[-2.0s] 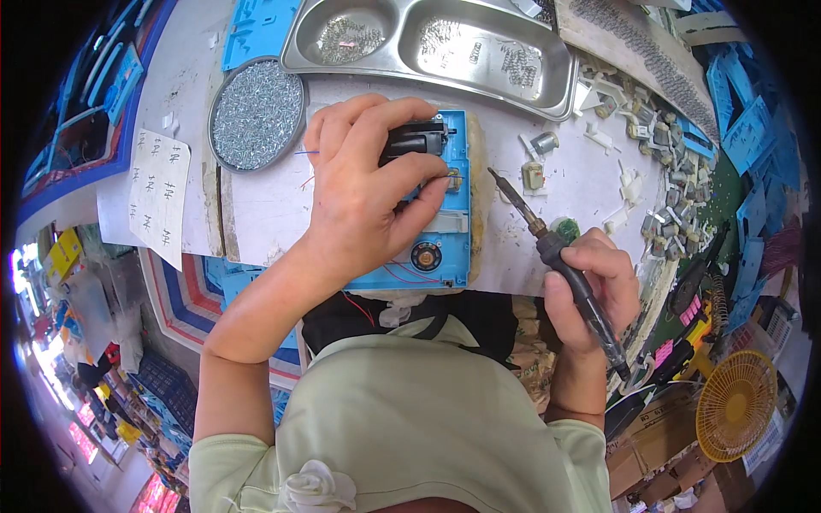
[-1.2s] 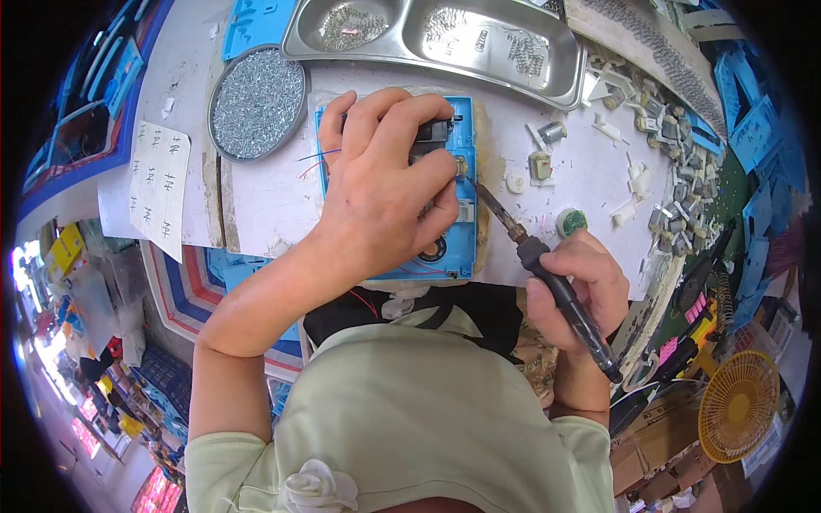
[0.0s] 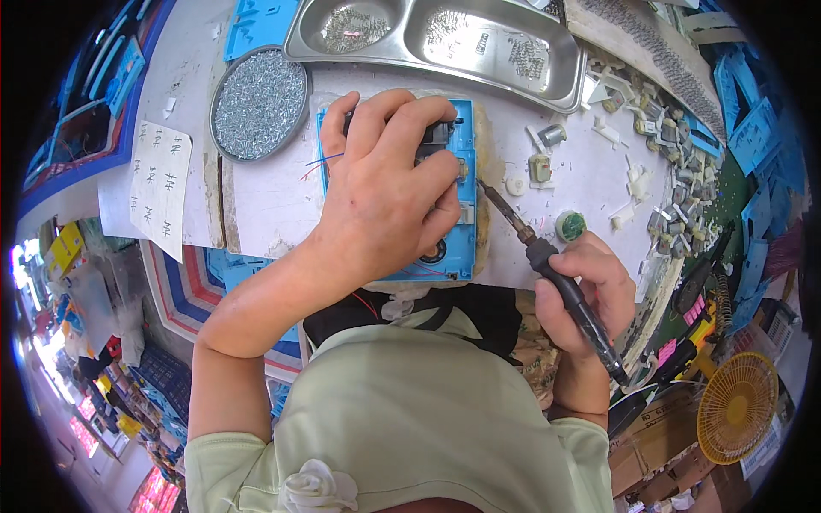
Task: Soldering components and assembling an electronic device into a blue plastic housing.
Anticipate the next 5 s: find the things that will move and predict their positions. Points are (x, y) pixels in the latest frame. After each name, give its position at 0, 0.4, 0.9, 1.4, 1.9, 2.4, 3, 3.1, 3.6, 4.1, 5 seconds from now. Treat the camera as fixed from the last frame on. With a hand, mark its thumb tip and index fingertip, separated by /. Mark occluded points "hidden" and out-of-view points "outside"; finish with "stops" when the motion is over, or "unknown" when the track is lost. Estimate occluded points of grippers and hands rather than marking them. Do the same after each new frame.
black soldering iron: (544, 256) (548, 258) (567, 250) (432, 117) (426, 98) (540, 177) (484, 233) (484, 233) (483, 232) (494, 237) (484, 218)
thin red wire: (312, 169) (312, 169) (350, 155) (396, 155) (391, 160) (392, 157) (386, 153) stops
left hand: (437, 189)/(438, 179) (437, 189)/(438, 179) (329, 181)/(327, 153) (398, 165)/(395, 150) (394, 170)/(395, 158) (392, 172)/(384, 164) (390, 166)/(383, 161) (390, 166)/(383, 161) (391, 160)/(379, 161) stops
right hand: (536, 276)/(559, 257) (541, 279)/(565, 257) (557, 270)/(586, 250) (419, 184)/(437, 123) (415, 165)/(422, 114) (504, 217)/(548, 191) (473, 252)/(485, 237) (474, 253)/(486, 237) (474, 249)/(483, 237) (484, 255)/(495, 243) (482, 235)/(487, 215)

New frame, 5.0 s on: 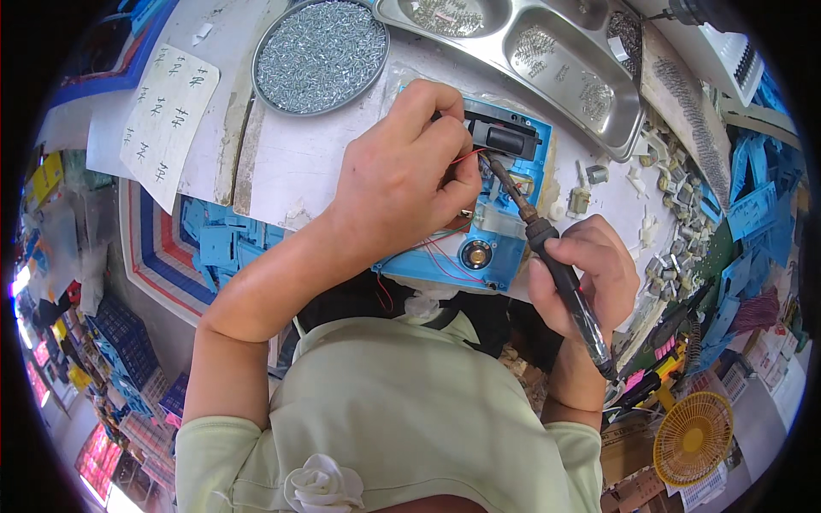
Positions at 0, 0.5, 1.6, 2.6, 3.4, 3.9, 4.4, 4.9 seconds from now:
black soldering iron: (544, 239) (549, 240) (604, 282) (570, 310) (547, 295) (553, 299) (562, 304) (550, 301)
left hand: (464, 158)/(454, 151) (460, 157)/(460, 150) (487, 225)/(500, 216) (459, 232)/(469, 228) (458, 233)/(466, 230) (458, 232)/(465, 229) (461, 236)/(468, 232) (466, 239)/(465, 230)
right hand: (532, 252)/(554, 239) (535, 257)/(563, 241) (588, 302)/(623, 290) (565, 331)/(584, 311) (548, 315)/(560, 295) (554, 321)/(569, 299) (562, 324)/(580, 306) (551, 321)/(565, 301)

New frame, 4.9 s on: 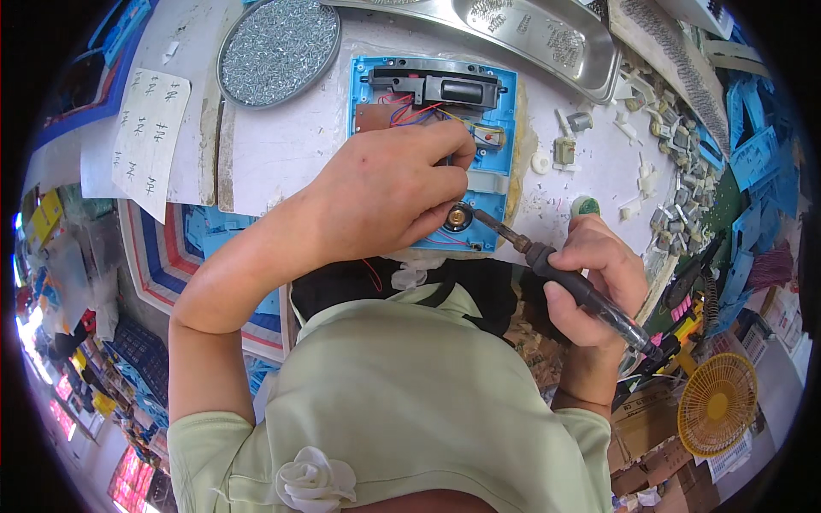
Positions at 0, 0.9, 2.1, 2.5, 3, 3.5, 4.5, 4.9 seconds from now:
black soldering iron: (543, 259) (703, 345) hidden hidden hidden hidden hidden hidden
blue plastic housing cover: hidden hidden hidden hidden hidden hidden (768, 185) (505, 53)
left hand: (445, 204)/(441, 194) (426, 199)/(435, 189) (409, 168)/(429, 152) (454, 168)/(476, 143) (453, 168)/(480, 143) (439, 163)/(469, 137) (468, 110)/(487, 73) (406, 74)/(413, 12)
right hand: (548, 282)/(559, 257) (698, 359)/(706, 351) (512, 154)/(533, 155) (504, 147)/(524, 153) (506, 145)/(527, 148) (494, 149)/(509, 156) (781, 219)/(787, 221) (626, 144)/(636, 91)

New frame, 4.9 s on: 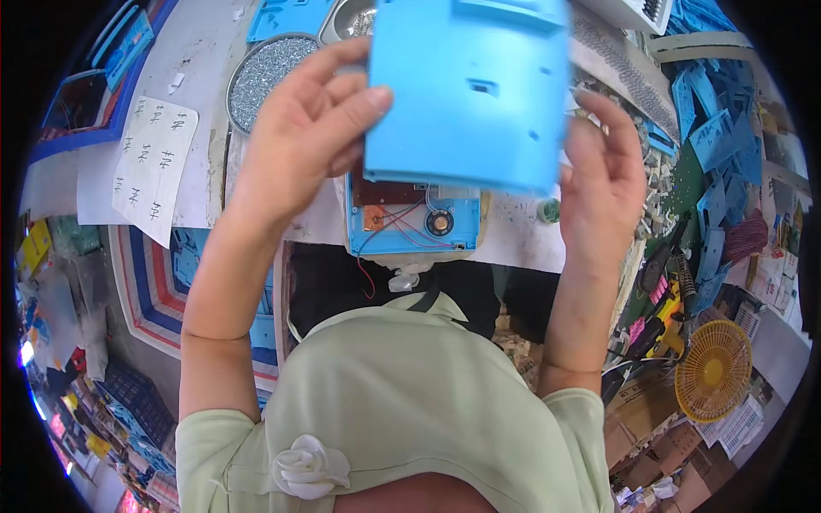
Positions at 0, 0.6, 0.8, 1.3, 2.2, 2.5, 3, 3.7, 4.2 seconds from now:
blue plastic housing cover: (467, 87) (421, 168) (426, 170) (416, 171) stops
left hand: (399, 108)/(397, 58) (370, 196)/(363, 127) (377, 197)/(375, 136) (365, 211)/(351, 156) (331, 123)/(328, 113) (356, 135)/(360, 121) (296, 105)/(298, 90) (274, 84)/(272, 74) (283, 97)/(278, 92)
right hand: (566, 142)/(573, 100) (467, 203)/(482, 168) (473, 212)/(483, 179) (468, 217)/(452, 177) (332, 58)/(337, 50) (452, 83)/(458, 76) (489, 108)/(497, 101) (489, 84)/(492, 86) (487, 120)/(495, 110)

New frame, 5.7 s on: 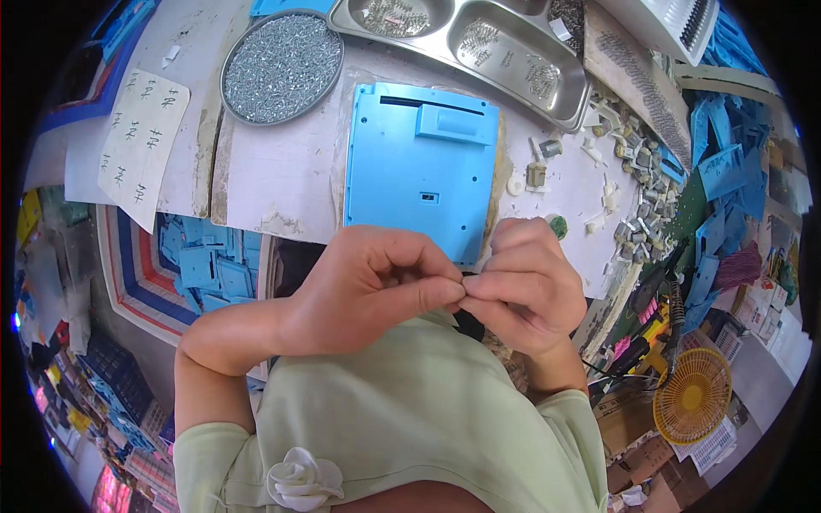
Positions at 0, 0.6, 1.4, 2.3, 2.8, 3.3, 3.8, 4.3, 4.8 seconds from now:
gray electric screwdriver: hidden hidden (684, 39) (699, 237) (690, 256) (752, 178) (659, 312) (662, 255) (612, 370)
left hand: (444, 289)/(451, 295) (283, 83)/(279, 73) (281, 77)/(270, 76) (452, 187)/(461, 180) (460, 209)/(462, 192) (433, 219)/(430, 212) (430, 221)/(438, 211) (299, 71)/(290, 66) (416, 212)/(380, 210)
right hand: (452, 303)/(470, 280) (470, 239)/(477, 228) unknown

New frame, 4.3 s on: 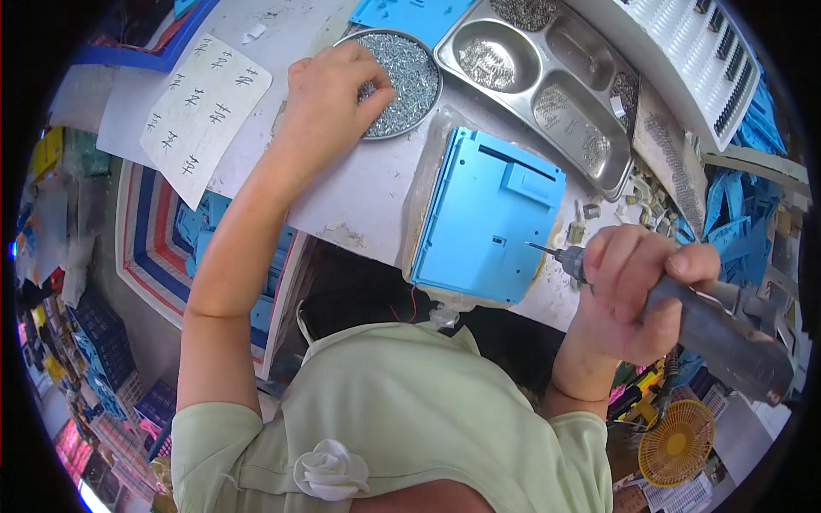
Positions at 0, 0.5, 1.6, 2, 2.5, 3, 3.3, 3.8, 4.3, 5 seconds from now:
blue plastic housing cover: (490, 219) (490, 219) (490, 219) (490, 219) (490, 219) (492, 194) (488, 195) (480, 201) (507, 218) (507, 218)
gray electric screwdriver: (684, 314) (638, 392) (615, 382) (646, 393) (754, 237) (754, 237) (754, 237) (754, 237) (754, 237) (747, 214)
left hand: (389, 91)/(380, 83) (481, 250)/(454, 243) (490, 184)/(463, 176) (477, 191)/(459, 188) (415, 274)/(407, 268) (423, 287)/(407, 283) (424, 287)/(410, 283) (418, 284)/(406, 279) (478, 247)/(479, 237) (472, 250)/(476, 242)
right hand: (666, 343)/(678, 261) (582, 393)/(613, 348) (567, 380)/(591, 336) (609, 398)/(634, 344) (701, 263)/(759, 238) (452, 277)/(433, 254) (453, 275)/(442, 259) (455, 273)/(435, 256) (447, 287)/(484, 247) (752, 190)/(750, 121)

